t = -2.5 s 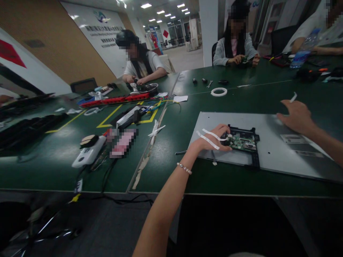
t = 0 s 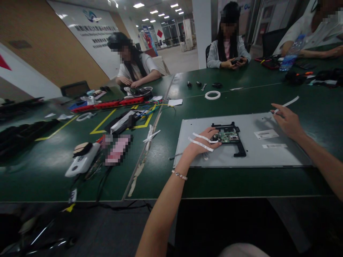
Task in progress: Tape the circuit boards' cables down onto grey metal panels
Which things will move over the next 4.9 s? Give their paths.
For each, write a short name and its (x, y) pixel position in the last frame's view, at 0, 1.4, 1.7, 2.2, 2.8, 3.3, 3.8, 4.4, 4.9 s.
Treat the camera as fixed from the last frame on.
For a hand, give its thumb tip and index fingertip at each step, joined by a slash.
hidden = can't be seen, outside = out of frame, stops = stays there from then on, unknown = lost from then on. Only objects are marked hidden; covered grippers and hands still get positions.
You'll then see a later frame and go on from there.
grey metal panel: (240, 140) (231, 136) stops
white tape strip: (287, 104) (262, 109) (233, 123) (242, 114) (234, 125) (233, 122) (233, 126) stops
white tape strip: (205, 138) (205, 141) (205, 141) (201, 136) (217, 114) (214, 113) (220, 119) stops
white tape strip: (201, 145) (201, 148) (201, 148) (197, 144) (212, 121) (210, 120) (218, 127) stops
left hand: (220, 144)/(220, 132) (219, 146)/(218, 132) (220, 146)/(218, 132) (217, 133)/(216, 123) (235, 118)/(235, 119) (229, 114)/(229, 115) (227, 120)/(228, 122) stops
right hand: (274, 116)/(273, 105) (257, 115)/(262, 98) (233, 124)/(228, 114) (242, 121)/(245, 104) (236, 129)/(235, 113) (239, 125)/(237, 129) (238, 128)/(240, 134) (239, 129)/(243, 138) (238, 129)/(240, 136)

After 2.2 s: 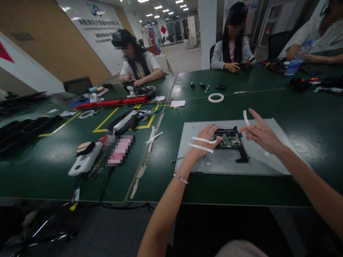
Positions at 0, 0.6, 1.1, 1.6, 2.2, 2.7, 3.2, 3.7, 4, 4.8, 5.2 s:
white tape strip: (247, 120) (240, 128) (238, 123) (237, 127) (237, 128) (237, 129) (237, 129) (236, 128) (236, 129) (237, 129) (239, 131)
white tape strip: (204, 140) (221, 119) (218, 117) (223, 123) (224, 125) (224, 125) (223, 125) (223, 126) (224, 125) (224, 125) (223, 122)
white tape strip: (200, 148) (216, 125) (214, 124) (221, 131) (222, 132) (222, 132) (222, 132) (222, 132) (222, 132) (222, 132) (221, 129)
left hand: (221, 138)/(220, 128) (239, 124)/(239, 125) (233, 119)/(233, 120) (230, 125)/(231, 126) (229, 126)/(230, 125) (228, 125)/(231, 124) (228, 125)/(229, 125) (228, 124)/(229, 125) (229, 126)/(228, 127) (229, 126)/(228, 128) (227, 123)/(228, 123)
right hand: (247, 128)/(250, 110) (240, 135)/(239, 118) (242, 130)/(240, 134) (241, 133)/(243, 139) (242, 134)/(246, 143) (241, 135)/(242, 141) (240, 136)/(244, 142) (241, 136)/(244, 142) (241, 137)/(245, 143) (243, 139)/(240, 139) (251, 134)/(248, 136)

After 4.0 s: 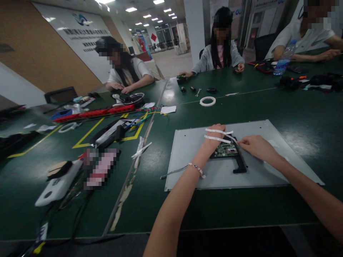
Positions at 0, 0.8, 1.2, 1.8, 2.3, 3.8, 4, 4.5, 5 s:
white tape strip: (232, 138) (232, 138) (236, 140) (238, 142) (230, 142) stops
white tape strip: (219, 131) (218, 131) (217, 128) (215, 133) (212, 133) (208, 149) (208, 149) (219, 131) (208, 137)
white tape strip: (218, 139) (218, 139) (216, 136) (212, 139) (209, 138) (206, 158) (203, 156) (184, 158) (184, 159)
left hand: (224, 132)/(224, 133) (224, 132)/(224, 133) (222, 129)/(223, 128) (224, 137)/(227, 136) (221, 138)/(227, 133) (217, 144)/(220, 137) (213, 145)/(213, 139) (202, 155)/(199, 144) (191, 154)/(198, 146)
right hand: (239, 143)/(243, 149) (240, 146)/(237, 145) (248, 140)/(246, 142) (246, 140)/(245, 130) (238, 140)/(241, 129) (225, 157)/(222, 153) (226, 157)/(221, 153) (231, 148)/(229, 139) (219, 149)/(215, 142)

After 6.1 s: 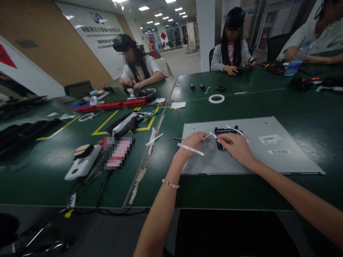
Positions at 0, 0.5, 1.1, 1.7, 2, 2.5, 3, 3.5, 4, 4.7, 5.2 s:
white tape strip: (213, 136) (213, 135) (208, 134) (209, 136) (209, 134) (207, 135) (208, 137) (209, 138) (214, 143) stops
white tape strip: (191, 149) (191, 149) (191, 150) (192, 150) (192, 150) (192, 150) (192, 149) (196, 151) (199, 152) (205, 143) (219, 141)
left hand: (198, 143)/(207, 138) (196, 143)/(208, 133) (197, 143)/(210, 136) (198, 144)/(210, 135) (200, 144)/(211, 136) (200, 145)/(211, 139) (199, 145)/(210, 139) (203, 144)/(210, 139) (209, 145)/(211, 139) (200, 132)/(201, 130) (215, 139)/(213, 145)
right hand: (221, 141)/(217, 140) (218, 139)/(215, 137) (212, 144)/(212, 143) (214, 144)/(211, 146) (214, 145)/(211, 146) (216, 146)/(212, 147) (215, 148)/(212, 148) (216, 152)/(215, 154) (212, 149)/(208, 148) (216, 145)/(212, 143) (228, 139)/(224, 138)

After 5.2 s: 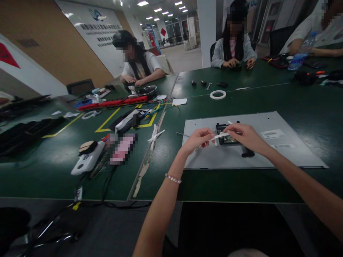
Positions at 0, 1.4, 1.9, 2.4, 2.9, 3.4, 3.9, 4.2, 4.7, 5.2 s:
white tape strip: (220, 136) (247, 143) stops
left hand: (215, 134)/(214, 139) (241, 144)/(237, 149) (240, 147)/(234, 149) (235, 147)/(233, 149) (235, 144)/(232, 146) (212, 129)/(212, 128) (214, 141)/(212, 133) (215, 143)/(213, 131) (213, 140)/(213, 134) (212, 140)/(214, 134)
right hand: (229, 133)/(225, 133) (255, 142)/(252, 137) (256, 142)/(253, 138) (254, 141)/(253, 137) (263, 137)/(261, 133) (266, 134)/(262, 131) (265, 135)/(262, 132) (265, 135)/(261, 132) (264, 134)/(261, 131) (262, 136)/(258, 132)

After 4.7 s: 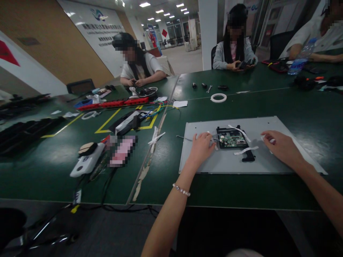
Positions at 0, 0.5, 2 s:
left hand: (214, 144)/(214, 138) (213, 143)/(215, 138) (206, 139)/(207, 131)
right hand: (265, 139)/(261, 135) (263, 141)/(259, 136) (258, 155)/(254, 137)

